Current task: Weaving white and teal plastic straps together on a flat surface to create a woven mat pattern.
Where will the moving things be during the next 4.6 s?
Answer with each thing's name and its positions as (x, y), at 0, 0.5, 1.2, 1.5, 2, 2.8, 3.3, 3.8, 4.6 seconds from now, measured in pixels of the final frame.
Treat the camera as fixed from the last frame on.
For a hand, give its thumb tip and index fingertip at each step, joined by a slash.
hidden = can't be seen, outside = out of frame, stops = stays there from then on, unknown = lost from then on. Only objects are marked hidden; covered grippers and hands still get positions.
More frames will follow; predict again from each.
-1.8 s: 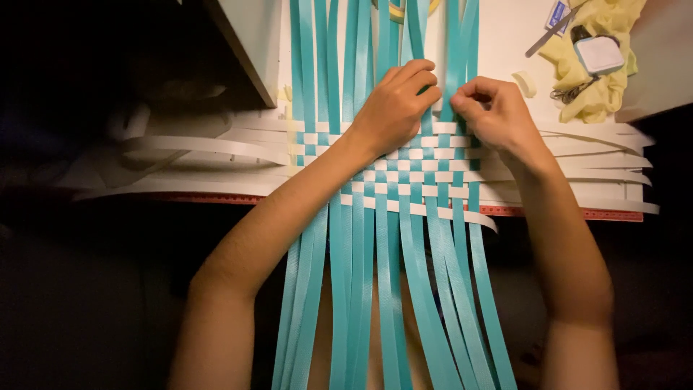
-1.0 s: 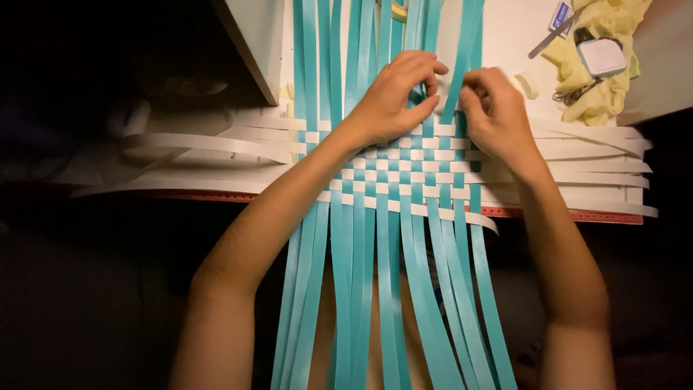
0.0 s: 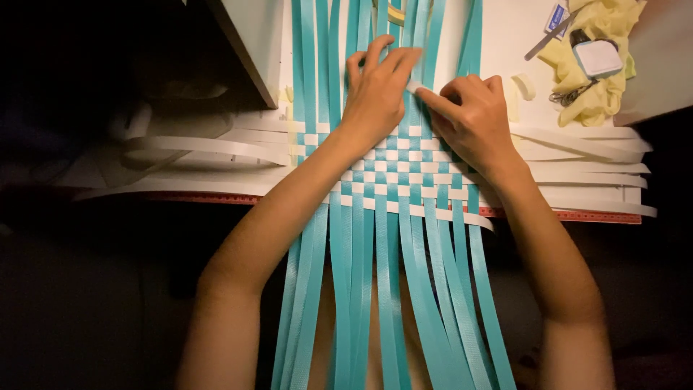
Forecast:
white plastic strap: (547, 139) (549, 148) (543, 129) (531, 117) (529, 115) (522, 135) (524, 138) (522, 144) (522, 146)
left hand: (384, 89)/(418, 57) (388, 80)/(405, 77) (418, 85)/(415, 81) (398, 62)/(394, 73) (386, 57)/(389, 61) (369, 62)/(386, 62) (367, 63)/(385, 64) (368, 69)/(390, 77) (388, 82)/(394, 76)
right hand: (435, 97)/(423, 90) (457, 91)/(450, 103) (443, 88)/(440, 81) (438, 85)/(438, 62) (409, 90)/(410, 91) (418, 92)/(424, 103) (408, 89)/(413, 105) (416, 82)/(415, 101) (419, 76)/(416, 97)

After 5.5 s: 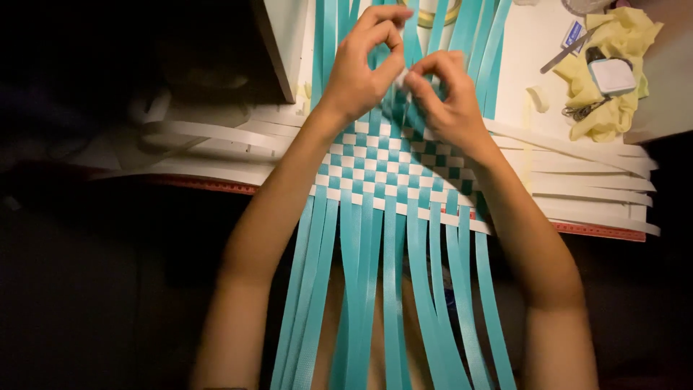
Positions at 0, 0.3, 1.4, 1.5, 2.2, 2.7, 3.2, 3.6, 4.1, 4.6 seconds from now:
white plastic strap: (531, 136) (525, 115) (524, 142) (524, 142) (526, 145) (523, 142) (511, 128) (506, 126) stops
left hand: (397, 48)/(394, 62) (367, 90)/(394, 71) (350, 88)/(376, 97) (351, 87)/(376, 96) (360, 83)/(373, 93) (378, 86)/(376, 94) (361, 68)/(366, 79) (349, 73)/(356, 71) (357, 65)/(355, 77) (349, 80)/(366, 79)
right hand: (407, 81)/(405, 86) (399, 89)/(403, 91) (409, 94)/(414, 101) (409, 94)/(414, 101) (406, 86)/(407, 103) (402, 89)/(401, 100) (380, 89)/(381, 95) (383, 90)/(396, 102) (386, 91)/(396, 104) (387, 84)/(387, 99)

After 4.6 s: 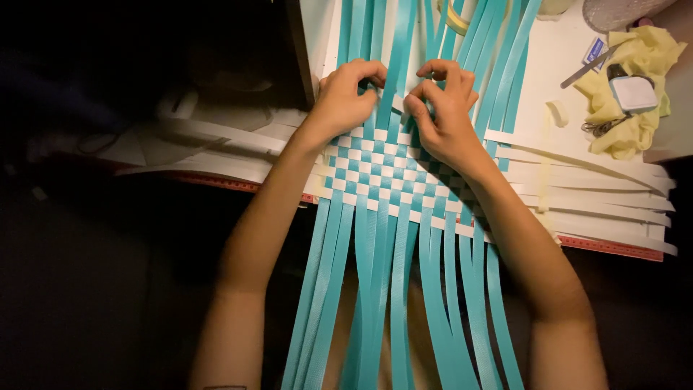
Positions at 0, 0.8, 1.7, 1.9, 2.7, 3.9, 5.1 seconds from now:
white plastic strap: (525, 143) (513, 142) (522, 142) (510, 137) (502, 134) (495, 134) (447, 126)
teal and white woven strap mat: (403, 180) (397, 180) (402, 179) (402, 180) (404, 179) (419, 169) (419, 169)
left hand: (373, 89)/(389, 89) (337, 100)/(358, 67) (368, 97)/(351, 97) (362, 98)/(354, 100) (338, 105)/(335, 96) (355, 134)/(362, 101) (385, 140)/(397, 117)
right hand: (411, 95)/(409, 109) (392, 82)/(395, 96) (393, 88)/(401, 103) (387, 90)/(393, 102) (364, 91)/(363, 95) (510, 137)/(518, 129) (462, 141)/(458, 124)

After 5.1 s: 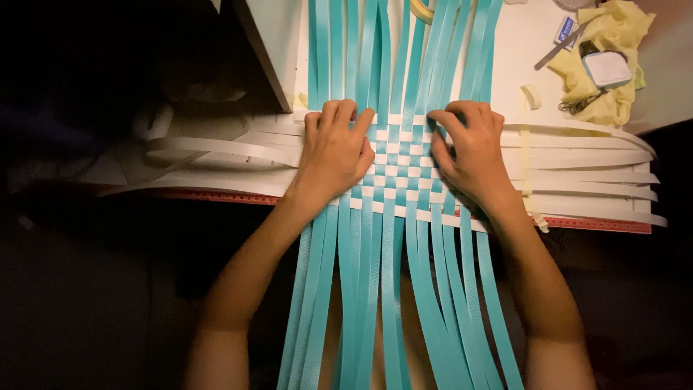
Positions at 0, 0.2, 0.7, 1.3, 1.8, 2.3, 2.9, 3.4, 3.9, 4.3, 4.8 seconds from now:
white plastic strap: (420, 119) (418, 120) (419, 125) (419, 127) (418, 128) (419, 129) (397, 127) stops
left hand: (361, 139)/(370, 115) (359, 139)/(367, 115) (355, 138)/(365, 125) (357, 135)/(372, 121) (360, 133)/(374, 123) (359, 133)/(371, 131) (369, 140)/(378, 133) (387, 154)/(395, 114) (389, 158)/(391, 118) (336, 136)/(333, 113) (303, 123)/(300, 131)
right hand: (437, 132)/(431, 116) (443, 129)/(440, 118) (455, 132)/(450, 131) (460, 140)/(446, 130) (458, 137)/(445, 132) (455, 133)/(443, 132) (428, 144)/(413, 124) (412, 155)/(394, 125) (410, 165)/(394, 130) stops

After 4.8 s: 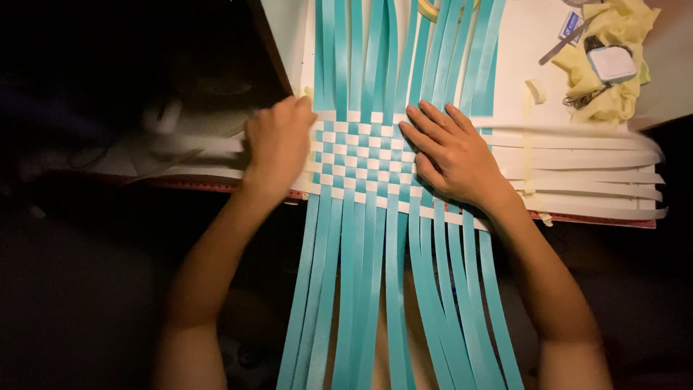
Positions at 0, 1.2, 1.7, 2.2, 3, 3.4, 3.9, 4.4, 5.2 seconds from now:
white plastic strap: (398, 118) (399, 116) (401, 118) (401, 119) (401, 119) (401, 121) (427, 120) stops
left hand: (308, 116)/(304, 124) (258, 99)/(256, 103) (359, 135)/(348, 110) (346, 130)/(346, 111) (369, 138)/(380, 116) (370, 138)/(380, 116) (392, 142)/(406, 111) (399, 208)/(404, 128) (391, 211)/(408, 127)
right hand: (415, 156)/(399, 125) (485, 115)/(498, 123) (474, 125)/(477, 115) (462, 135)/(454, 125) (437, 138)/(425, 121) (439, 139)/(425, 123) (412, 142)/(404, 110) (412, 192)/(408, 138) (482, 253)/(486, 187)

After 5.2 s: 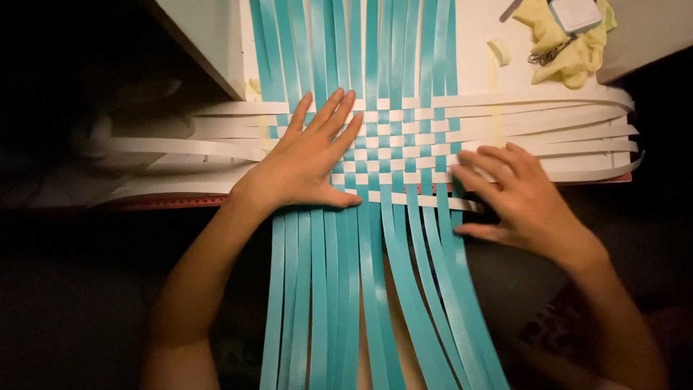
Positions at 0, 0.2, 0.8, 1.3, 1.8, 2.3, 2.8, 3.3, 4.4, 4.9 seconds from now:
white plastic strap: (397, 198) (397, 198) (399, 193) (400, 190) (397, 193) (395, 192) (396, 191) (392, 189) (375, 212) (375, 212)
left hand: (360, 204)/(364, 112) (359, 204)/(364, 112) (362, 203)/(364, 113) (362, 201)/(365, 114) (362, 200)/(363, 113) (362, 201)/(362, 113) (362, 184)/(362, 112) (363, 179)/(362, 116) (365, 176)/(364, 125) (268, 216)/(294, 184)
right hand: (457, 234)/(453, 167) (464, 220)/(455, 169) (476, 166)/(469, 152) (506, 184)/(474, 133) (463, 207)/(448, 142) (422, 199)/(408, 144) (423, 195)/(407, 130) (419, 187)/(413, 110) (445, 201)/(421, 192) (434, 177)/(408, 165)

